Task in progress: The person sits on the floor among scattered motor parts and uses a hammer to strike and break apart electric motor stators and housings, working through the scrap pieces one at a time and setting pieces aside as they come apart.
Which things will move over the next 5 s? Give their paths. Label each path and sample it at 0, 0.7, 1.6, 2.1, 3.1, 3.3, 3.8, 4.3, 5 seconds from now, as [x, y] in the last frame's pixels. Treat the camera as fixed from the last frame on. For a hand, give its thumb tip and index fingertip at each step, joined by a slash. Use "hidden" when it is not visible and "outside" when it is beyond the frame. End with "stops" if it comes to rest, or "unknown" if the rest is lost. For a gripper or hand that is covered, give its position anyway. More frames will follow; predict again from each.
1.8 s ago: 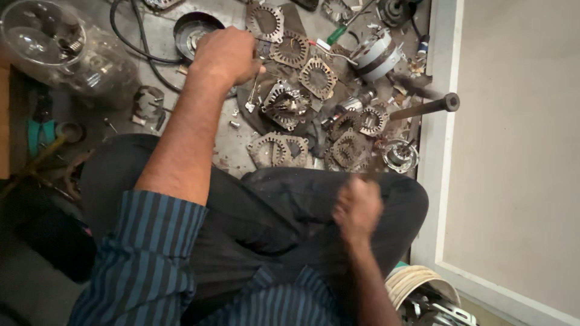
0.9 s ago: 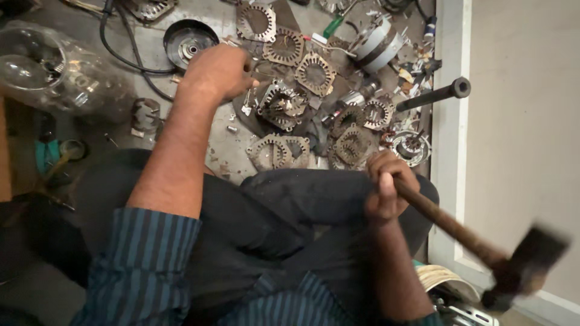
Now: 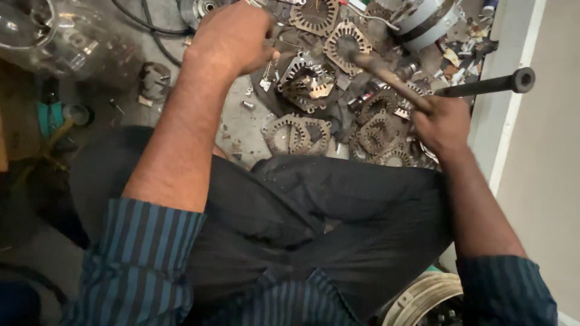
wooden-handled hammer: [385, 77] [357, 114] [383, 46] [321, 64] [288, 104] [288, 103] [279, 104] [275, 110] [282, 100]
dark motor stator stack: [307, 82] [307, 82] [314, 81] [305, 85] [309, 81] [310, 81] [311, 83] [309, 87] [298, 75]
left hand: [276, 55]/[265, 39] [250, 66]/[243, 45] [281, 82]/[295, 73] [283, 87]/[297, 61] [284, 79]/[307, 56] [288, 80]/[309, 58] [294, 86]/[316, 71] [288, 81]/[313, 65] [286, 79]/[286, 35]
right hand: [413, 115]/[416, 108] [400, 116]/[408, 113] [355, 95]/[354, 115] [323, 117]/[322, 102] [321, 142]/[312, 141] [321, 143]/[313, 141] [317, 146]/[309, 143] [313, 150]/[309, 146] [314, 135]/[308, 128]

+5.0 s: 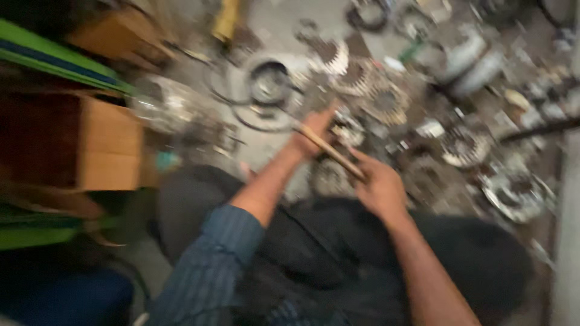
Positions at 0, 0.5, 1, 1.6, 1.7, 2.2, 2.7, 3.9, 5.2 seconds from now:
wooden-handled hammer: [328, 150] [436, 118] [457, 103] [509, 191] [474, 190] [508, 130] [416, 106] [419, 78] [462, 83]
dark motor stator stack: [344, 129] [339, 128] [341, 129] [341, 129] [341, 129] [341, 129] [341, 129] [326, 127] [327, 128]
left hand: [338, 133]/[336, 98] [328, 147]/[316, 128] [326, 158]/[319, 144] [332, 164]/[327, 149] [335, 165]/[330, 151] [343, 161]/[345, 157] [353, 147]/[358, 154] [317, 135]/[315, 146] [267, 129]/[267, 125]
right hand: [358, 181]/[353, 174] [388, 145]/[377, 143] [412, 132]/[401, 124] [423, 135]/[404, 140] [408, 135]/[395, 139] [413, 141]/[400, 153] [391, 134]/[390, 147] [402, 128]/[397, 134] [434, 122]/[438, 102]

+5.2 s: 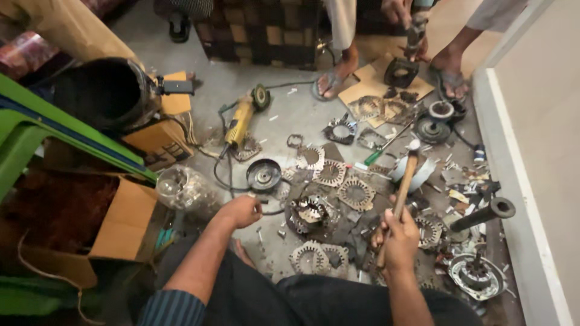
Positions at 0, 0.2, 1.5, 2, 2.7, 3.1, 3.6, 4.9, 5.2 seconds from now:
wooden-handled hammer: [405, 186] [414, 201] [415, 263] [352, 219] [415, 191] [399, 196] [375, 203] [302, 206] [292, 213]
dark motor stator stack: [309, 215] [309, 215] [309, 215] [309, 215] [309, 215] [309, 215] [309, 215] [314, 226] [308, 223]
left hand: [258, 217]/[258, 213] [258, 217]/[258, 213] [253, 213]/[254, 210] [258, 217]/[259, 213] [199, 161]/[233, 151] [201, 159]/[237, 149] [231, 170]/[246, 158] [313, 246]/[303, 239] [305, 237]/[301, 225]
right hand: [390, 213]/[391, 198] [401, 210]/[401, 201] [376, 220]/[371, 223] [352, 234]/[353, 229] [389, 224]/[390, 213] [382, 228]/[381, 217] [369, 234]/[369, 225] [323, 229]/[322, 215] [319, 231]/[317, 217]

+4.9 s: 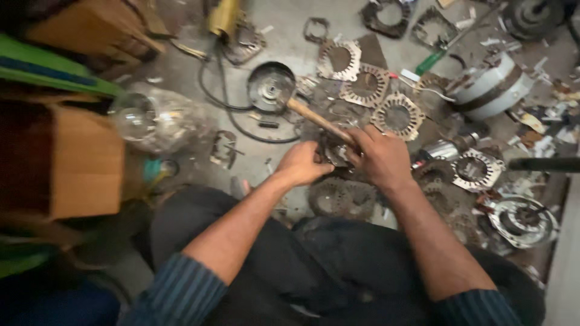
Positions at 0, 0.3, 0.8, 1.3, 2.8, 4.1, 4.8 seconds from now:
wooden-handled hammer: [322, 121] [308, 130] [367, 82] [572, 284] [392, 148] [411, 154] [411, 154]
left hand: [332, 169]/[320, 158] [322, 156]/[317, 140] [327, 163]/[320, 145] [316, 164]/[314, 147] [297, 81]/[292, 61] [313, 134]/[302, 104] [324, 124]/[324, 114]
right hand: [348, 153]/[350, 137] [342, 154]/[341, 136] [381, 131]/[391, 114] [498, 174]/[489, 161] [407, 181]/[413, 168] [253, 252]/[260, 247] [237, 250]/[247, 240]

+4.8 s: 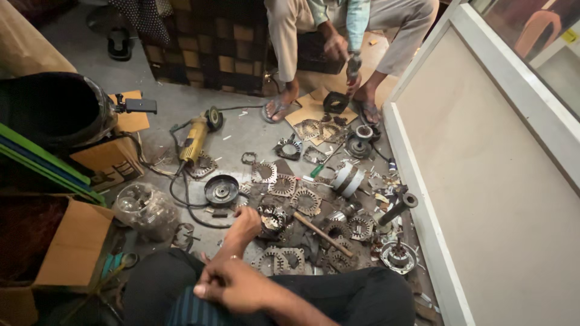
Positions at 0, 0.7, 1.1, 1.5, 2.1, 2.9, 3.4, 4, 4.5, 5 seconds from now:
left hand: [257, 218]/[257, 212] [262, 158]/[259, 142] [252, 234]/[250, 218] [254, 235]/[251, 220] [258, 225]/[254, 190] [258, 206]/[256, 165] [256, 225]/[257, 201] [254, 229]/[254, 208] stops
right hand: [198, 292]/[204, 289] [298, 211]/[308, 182] [333, 245]/[337, 234] [330, 252]/[341, 249] stops

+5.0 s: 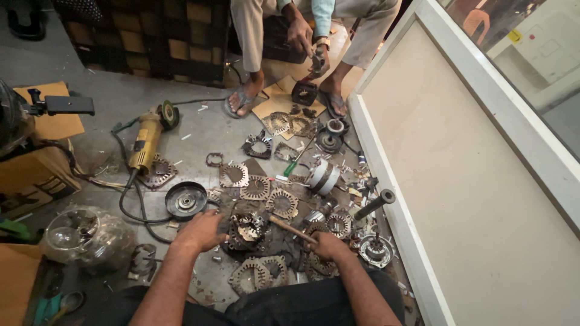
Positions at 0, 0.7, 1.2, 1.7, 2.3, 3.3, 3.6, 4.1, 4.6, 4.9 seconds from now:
wooden-handled hammer: [291, 229] [292, 229] [290, 228] [292, 229] [291, 230] [292, 230] [291, 230] [292, 229] [303, 198] [284, 228]
left hand: [226, 239]/[223, 213] [231, 229]/[223, 201] [197, 179]/[213, 165] [193, 180]/[213, 166] [203, 182]/[217, 170] [205, 182]/[219, 172] [206, 182]/[219, 172] [209, 183]/[218, 174] [227, 195]/[221, 184] [211, 189]/[209, 181]
right hand: [308, 247]/[312, 242] [309, 247]/[313, 242] [310, 247]/[314, 242] [311, 248]/[314, 242] [310, 248]/[314, 243] [310, 249]/[314, 243] [310, 249]/[314, 243] [311, 246]/[315, 242] [315, 225]/[319, 223] [303, 246]/[303, 244]

